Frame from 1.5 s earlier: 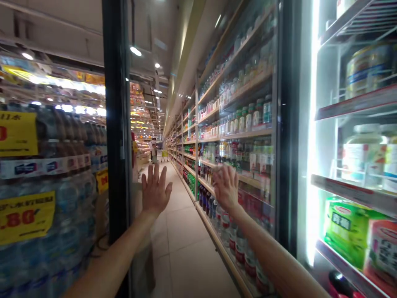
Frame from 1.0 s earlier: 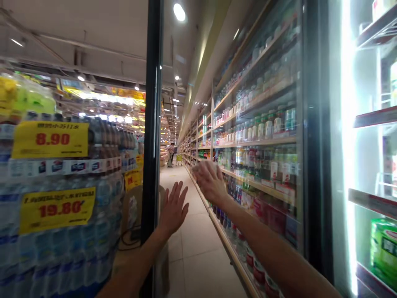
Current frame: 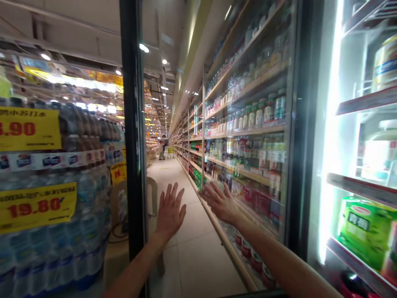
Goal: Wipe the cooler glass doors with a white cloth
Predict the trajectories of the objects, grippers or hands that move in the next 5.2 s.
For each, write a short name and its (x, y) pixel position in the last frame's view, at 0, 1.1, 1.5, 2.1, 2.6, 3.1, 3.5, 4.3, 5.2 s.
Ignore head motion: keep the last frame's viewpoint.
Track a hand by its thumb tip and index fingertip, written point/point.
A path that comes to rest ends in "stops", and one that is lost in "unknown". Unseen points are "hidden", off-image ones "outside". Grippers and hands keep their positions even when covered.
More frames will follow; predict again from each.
white cloth: (210, 187) (209, 203) (240, 194) (227, 199) (220, 194) (193, 208) (182, 204) (264, 152) (236, 151)
left hand: (182, 204)/(183, 189) (186, 212)/(186, 196) (186, 212)/(186, 197) (187, 213)/(186, 198) (186, 214)/(186, 198) (174, 220)/(178, 203) (159, 227)/(158, 209) (181, 186)/(180, 171) (186, 173)/(185, 158)
right hand: (217, 195)/(208, 187) (213, 210)/(204, 203) (234, 202)/(231, 191) (224, 208)/(218, 198) (221, 202)/(216, 192) (194, 218)/(186, 210) (182, 217)/(174, 209) (253, 158)/(256, 148) (234, 160)/(230, 150)

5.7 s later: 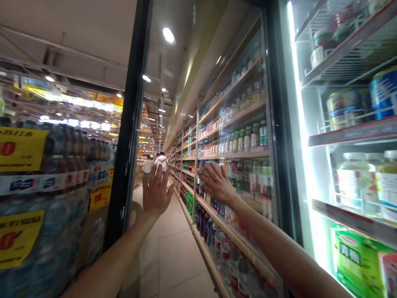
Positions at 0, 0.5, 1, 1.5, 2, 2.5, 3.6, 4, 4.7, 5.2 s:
white cloth: (208, 171) (208, 160) (210, 148) (267, 150) (227, 143) (172, 155) (188, 150) (159, 138) (222, 183) (221, 197)
left hand: (173, 184)/(170, 168) (172, 183)/(169, 169) (172, 184)/(170, 169) (169, 183)/(169, 170) (162, 172)/(159, 159) (158, 171)/(155, 158) (200, 166)/(197, 153) (175, 151)/(171, 140) (216, 192)/(226, 183) (212, 205)/(222, 197)
right hand: (211, 180)/(204, 172) (210, 169)/(205, 160) (205, 159)/(202, 150) (257, 143)/(260, 137) (221, 151)/(218, 143) (177, 164)/(169, 157) (219, 165)/(219, 151) (229, 162)/(233, 149) (234, 165)/(236, 151) (228, 167)/(231, 155)

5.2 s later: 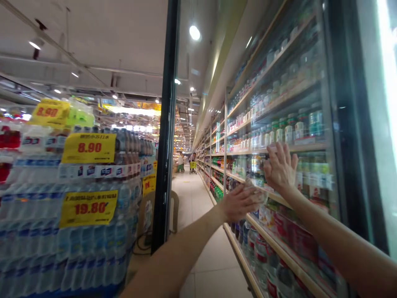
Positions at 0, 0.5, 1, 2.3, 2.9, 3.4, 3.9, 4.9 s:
white cloth: (256, 193) (260, 194) (235, 189) (221, 221) (219, 211) (222, 201) (229, 209) (247, 192)
left hand: (245, 200)/(256, 194) (250, 203)/(262, 195) (229, 196)/(241, 191) (211, 227)/(222, 223) (212, 222)/(222, 218) (218, 215)/(229, 209) (226, 222)/(236, 215) (240, 202)/(253, 198)
right hand: (264, 161)/(267, 147) (265, 162)/(267, 147) (265, 166)/(267, 151) (264, 169)/(268, 153) (263, 171)/(266, 156) (264, 171)/(265, 155) (263, 179)/(264, 163) (264, 184)/(263, 168)

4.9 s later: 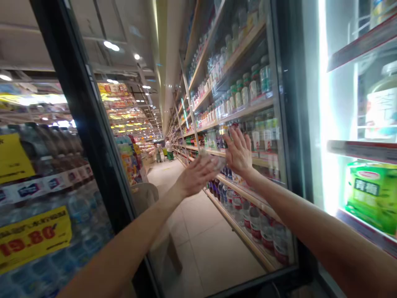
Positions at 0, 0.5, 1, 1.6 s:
white cloth: (212, 161) (217, 203) (180, 172) (145, 138)
left hand: (206, 173)/(218, 166) (210, 213)/(222, 206) (179, 183)/(188, 174) (160, 157)/(163, 143)

